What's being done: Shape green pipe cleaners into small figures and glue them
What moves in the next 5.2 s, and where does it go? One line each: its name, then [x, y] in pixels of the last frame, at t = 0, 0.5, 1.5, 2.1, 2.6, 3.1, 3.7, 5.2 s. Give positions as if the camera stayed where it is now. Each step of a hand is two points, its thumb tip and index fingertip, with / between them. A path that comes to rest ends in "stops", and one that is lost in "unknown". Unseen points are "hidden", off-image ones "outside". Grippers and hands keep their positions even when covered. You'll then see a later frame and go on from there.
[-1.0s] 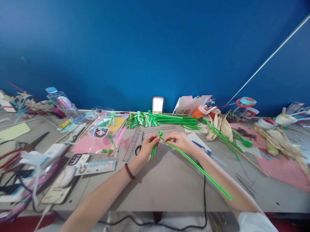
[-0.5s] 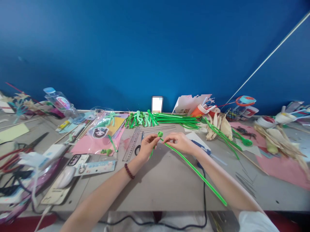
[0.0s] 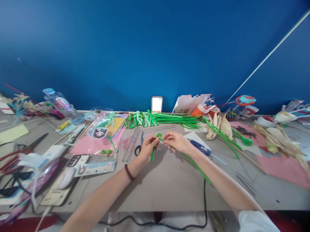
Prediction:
green pipe cleaner figure: [159, 138] [159, 137] [164, 135] [166, 131] stops
left hand: [160, 139]/[159, 141] [160, 139]/[160, 142] [162, 141]/[160, 137] [168, 132]/[167, 136] stops
right hand: [164, 142]/[163, 140] [164, 139]/[164, 139] [168, 135]/[167, 135] [170, 131]/[169, 131] stops

